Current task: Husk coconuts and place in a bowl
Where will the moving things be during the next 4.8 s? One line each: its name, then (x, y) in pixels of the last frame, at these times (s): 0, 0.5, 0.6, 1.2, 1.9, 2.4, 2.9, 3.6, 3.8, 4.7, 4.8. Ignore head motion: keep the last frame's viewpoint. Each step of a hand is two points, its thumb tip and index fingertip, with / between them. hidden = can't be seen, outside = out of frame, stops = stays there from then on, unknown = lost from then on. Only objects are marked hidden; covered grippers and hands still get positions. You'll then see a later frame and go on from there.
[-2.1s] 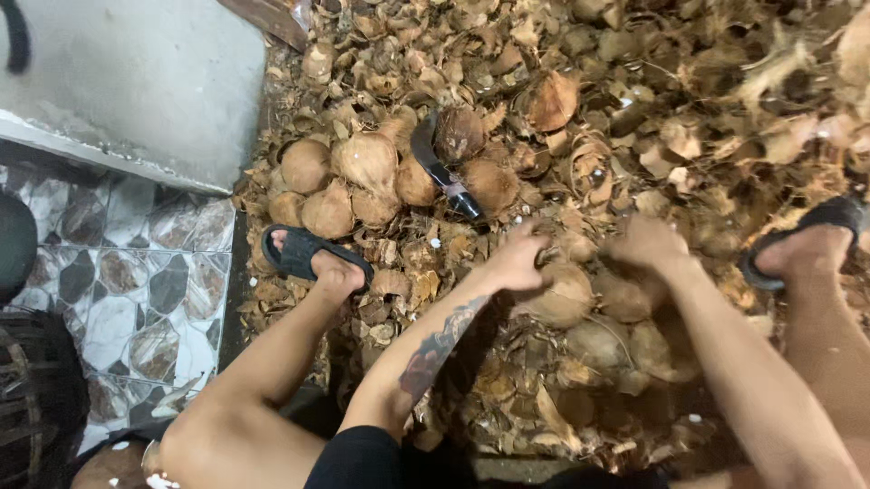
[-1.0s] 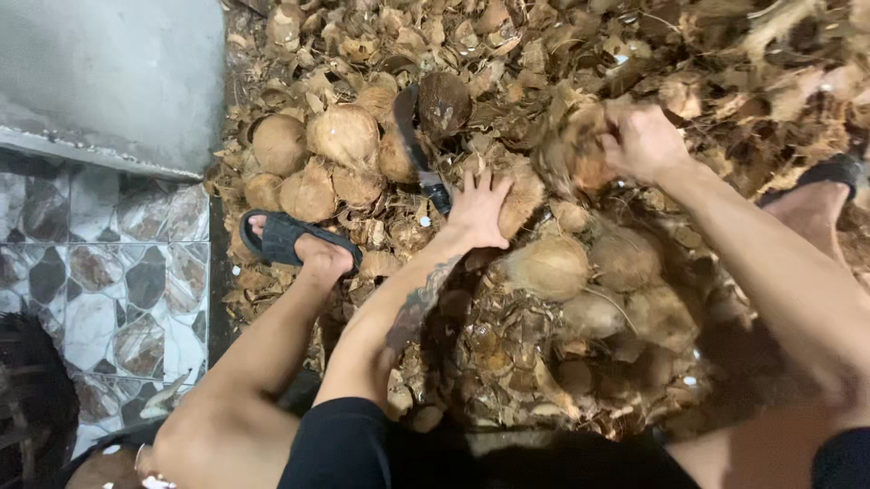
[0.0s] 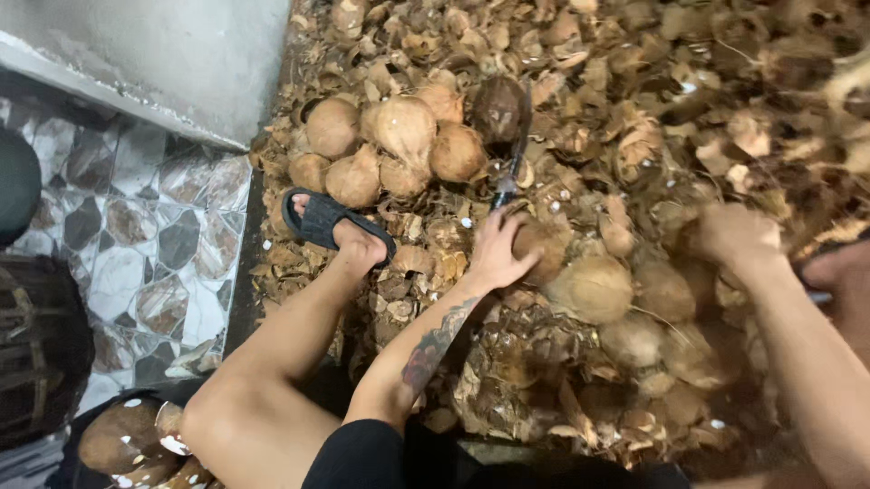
curved machete: (518, 149) (505, 146) (518, 138) (667, 282) stops
small round brown coconut: (458, 152) (445, 141) (451, 149) (465, 230) (474, 292) stops
large pale pointed coconut: (404, 128) (404, 128) (404, 128) (404, 128) (404, 128) (409, 122) (454, 201) (476, 221) stops
dark brown coconut: (498, 110) (498, 110) (498, 110) (498, 110) (498, 110) (492, 103) (506, 124) hidden hidden hidden (587, 198)
large orange-tan coconut: (438, 102) (438, 102) (438, 102) (438, 102) (438, 102) (438, 102) (438, 102) (438, 102) (429, 112) (614, 204) (613, 220)
round tan coconut: (404, 178) (404, 178) (404, 178) (404, 178) (404, 178) (404, 178) (404, 178) (404, 178) (402, 166) (462, 166) (498, 152)
left hand: (542, 254)/(523, 218) (479, 127)/(422, 181) (475, 126)/(416, 181) (477, 228)/(441, 219) (470, 233)/(422, 216) (444, 137)/(395, 108) (481, 222)/(445, 179) (464, 207)/(421, 187) (429, 157)/(374, 184) (484, 187)/(446, 143) (521, 189)/(491, 134)
right hand: (655, 241)/(701, 236) (497, 183)/(508, 191) (505, 180)/(518, 190) (625, 331)/(641, 333) (580, 264)/(609, 249) (475, 142)/(502, 69) (505, 142)/(528, 97) (532, 206)/(552, 170) (459, 155)/(432, 100) (604, 250)/(638, 166) (600, 266)/(635, 188)

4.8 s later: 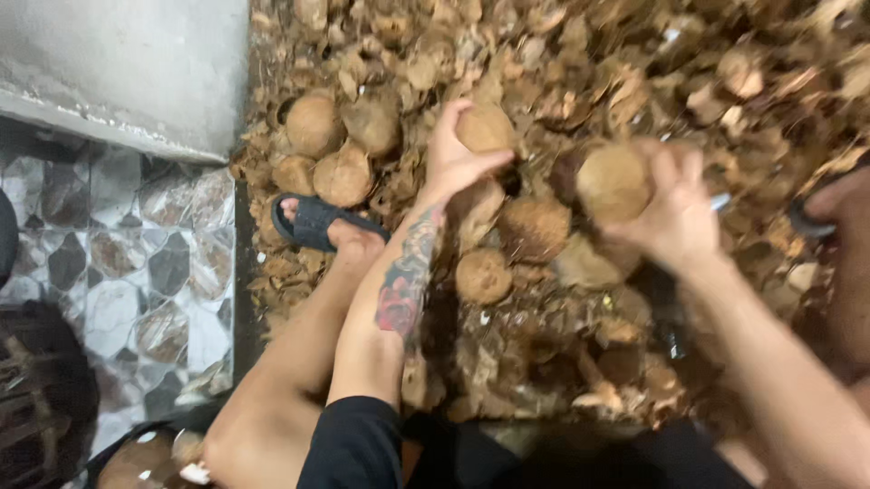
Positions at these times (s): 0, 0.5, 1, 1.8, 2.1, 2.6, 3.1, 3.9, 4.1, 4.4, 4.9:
large orange-tan coconut: (613, 183) (576, 209) (592, 211) stops
round tan coconut: (485, 130) (527, 155) stops
pale fibrous coconut: (371, 125) (371, 125) (362, 126) (515, 183) (508, 188) hidden hidden (512, 191) stops
pear-shaped tufted coconut: (343, 177) (343, 177) (347, 167) (428, 238) (426, 243) stops
large smooth tan coconut: (314, 124) (314, 124) (314, 124) (314, 124) (314, 124) (313, 138) (348, 141) (549, 307) (542, 304) (560, 316) (560, 316)
small golden-brown coconut: (295, 174) (295, 174) (295, 174) (295, 174) (295, 174) (302, 186) (320, 168) (398, 197) (388, 206) stops
left hand: (514, 166)/(476, 113) (508, 149)/(498, 126) (384, 192)/(319, 157) (464, 251)/(425, 223) (440, 240)/(417, 222) (345, 199)/(288, 182) (351, 189)/(300, 152) (407, 214)/(379, 195) (395, 220)/(376, 200) (319, 219)/(260, 204) (315, 212)/(260, 203)
right hand: (604, 233)/(631, 147) (560, 242)/(564, 194) (372, 162)/(358, 103) (513, 233)/(513, 157) (510, 244)/(500, 188) (352, 191)/(304, 135) (339, 167)/(355, 135) (539, 352)/(550, 292) (551, 353)/(553, 289) (500, 326)/(487, 284) (667, 326)/(681, 309)

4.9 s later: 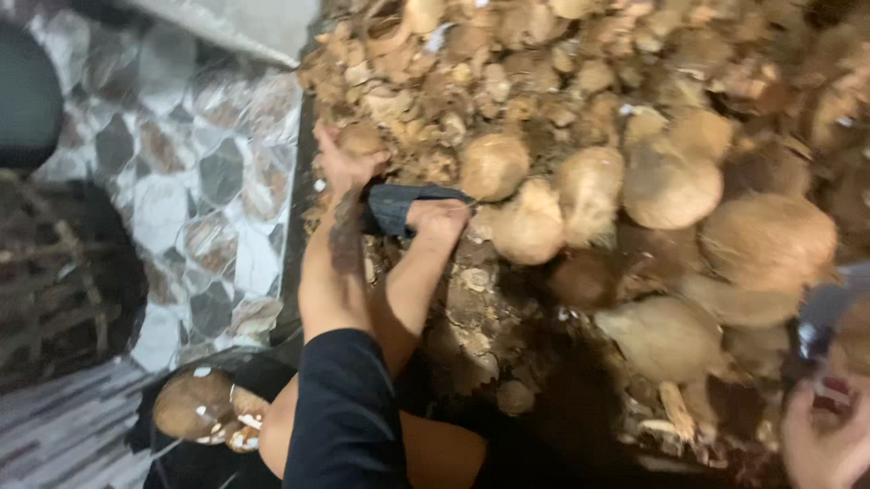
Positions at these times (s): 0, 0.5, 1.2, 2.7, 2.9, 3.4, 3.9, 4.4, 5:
curved machete: (826, 333) (844, 302) (838, 448) (772, 454) (776, 435) outside (777, 376) (698, 439) outside
round brown coconut: (359, 144) (413, 146) (566, 295) (588, 337) (600, 341) (561, 311) (579, 331) (590, 369) (588, 339)
left hand: (396, 148)/(334, 124) (443, 147)/(371, 111) (515, 265)/(560, 253) (552, 316)/(570, 290) (572, 320)/(580, 295) (514, 297)/(538, 275) (542, 306)/(567, 285) (562, 326)/(593, 322) (537, 307)/(581, 296)
right hand: (793, 377)/(819, 364) (756, 354)/(771, 350) (727, 449)/(729, 459) (645, 440)/(668, 391) (644, 420)/(668, 387) outside/(641, 480) (691, 391)/(750, 374) (635, 437)/(650, 412) outside

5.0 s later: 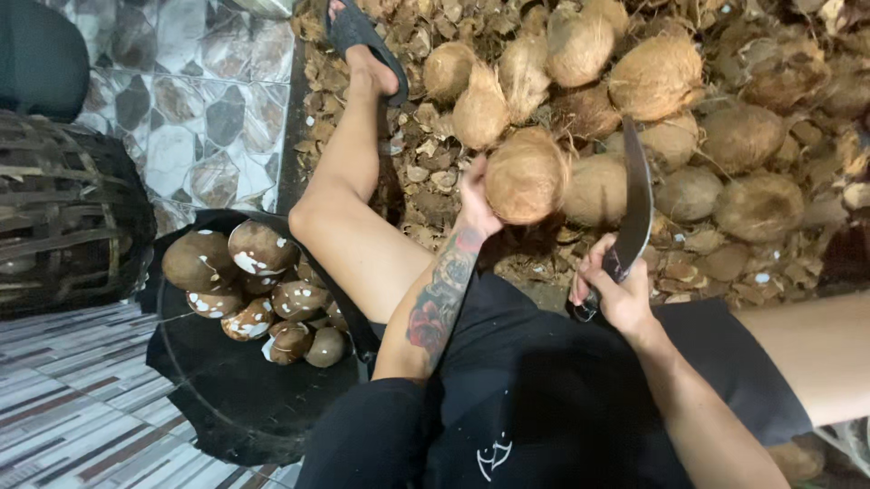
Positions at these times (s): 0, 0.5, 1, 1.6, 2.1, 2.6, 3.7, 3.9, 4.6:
curved machete: (636, 204) (568, 231) (558, 235) (566, 261) (723, 289) (587, 201) (549, 218) (551, 245) (618, 295)
round brown coconut: (525, 177) (520, 167) (516, 173) (507, 175) (505, 191) (506, 175) (508, 170) (508, 171) (506, 179)
left hand: (482, 153)/(520, 149) (497, 157)/(518, 157) (494, 147)/(515, 154) (485, 140)/(506, 146) (486, 159)/(511, 162) (475, 151)/(501, 153) (474, 153)/(491, 150) (482, 152)/(499, 151) (487, 158)/(506, 172)
right hand: (581, 265)/(592, 277) (574, 292)/(577, 291) (561, 290)/(566, 285) (566, 288)/(568, 286) (588, 307)/(600, 315) (572, 307)/(579, 320) (573, 293)/(579, 277) (559, 322)/(565, 320) (586, 290)/(589, 295)

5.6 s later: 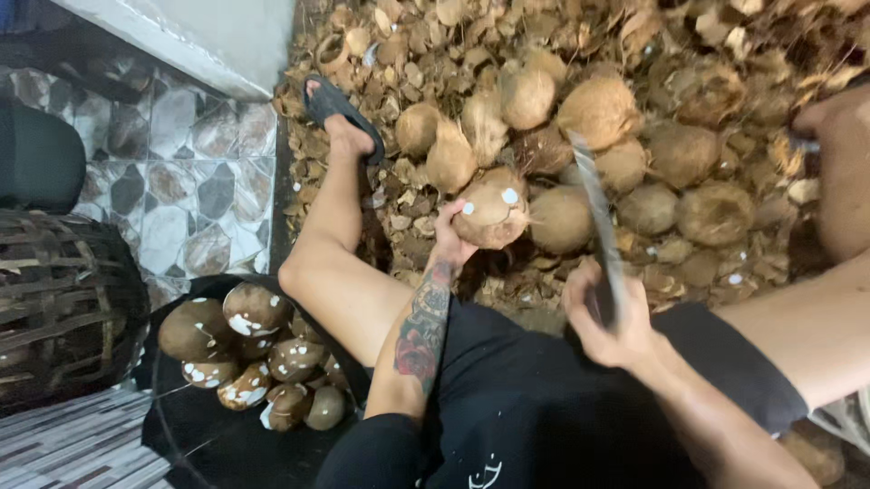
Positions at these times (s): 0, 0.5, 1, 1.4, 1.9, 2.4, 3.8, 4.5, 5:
curved machete: (601, 224) (579, 210) (536, 226) (529, 241) (528, 225) (543, 242) (542, 226) (589, 209) (522, 226)
left hand: (462, 198)/(479, 196) (453, 190)/(470, 186) (471, 204)/(482, 201) (455, 199)/(469, 197) (449, 191)/(469, 192) (443, 193)/(468, 192) (452, 193)/(476, 189) stops
right hand: (567, 306)/(574, 314) (560, 294)/(565, 308) (553, 302)/(559, 303) (538, 291)/(542, 301) (514, 310)/(524, 311) (547, 287)/(550, 296) (531, 297)/(541, 294) (566, 288)/(571, 290) (538, 294)/(542, 295)

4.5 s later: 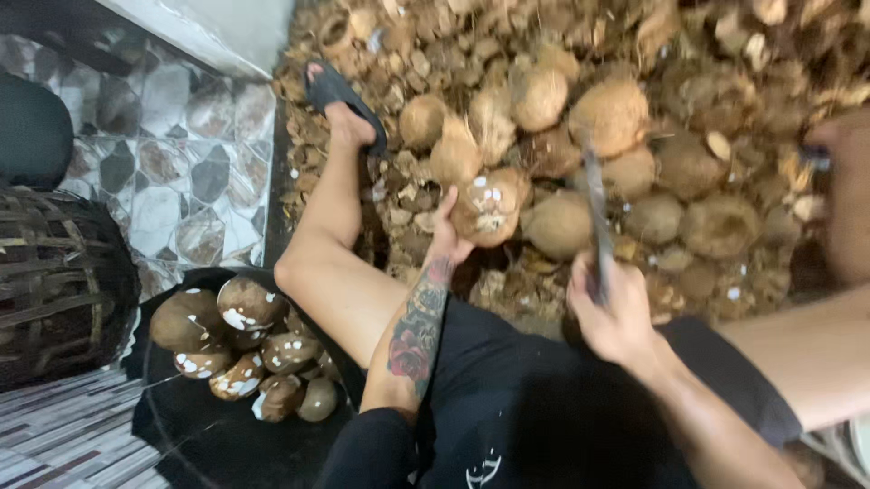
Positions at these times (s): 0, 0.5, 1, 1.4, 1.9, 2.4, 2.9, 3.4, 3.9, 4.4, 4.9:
curved machete: (597, 217) (526, 229) (546, 252) (639, 233) (535, 242) (535, 263) (632, 343) (595, 212) (537, 232) (580, 196) (533, 249)
left hand: (452, 187)/(476, 187) (453, 188)/(477, 186) (443, 193)/(469, 189) (416, 200)/(456, 183) (461, 196)/(481, 193) (458, 195)/(477, 198) (450, 196)/(475, 196) (425, 198)/(467, 188) (468, 190)/(490, 191) (466, 198)/(498, 189) (476, 196)/(483, 183)
right hand: (570, 297)/(576, 300) (540, 298)/(545, 299) (538, 288)/(549, 310) (579, 310)/(586, 317) (538, 298)/(543, 292) (545, 303)/(546, 300) (554, 312)/(556, 311) (572, 294)/(576, 296) (542, 299)/(549, 290) (542, 275)/(557, 279) (549, 300)/(556, 296)

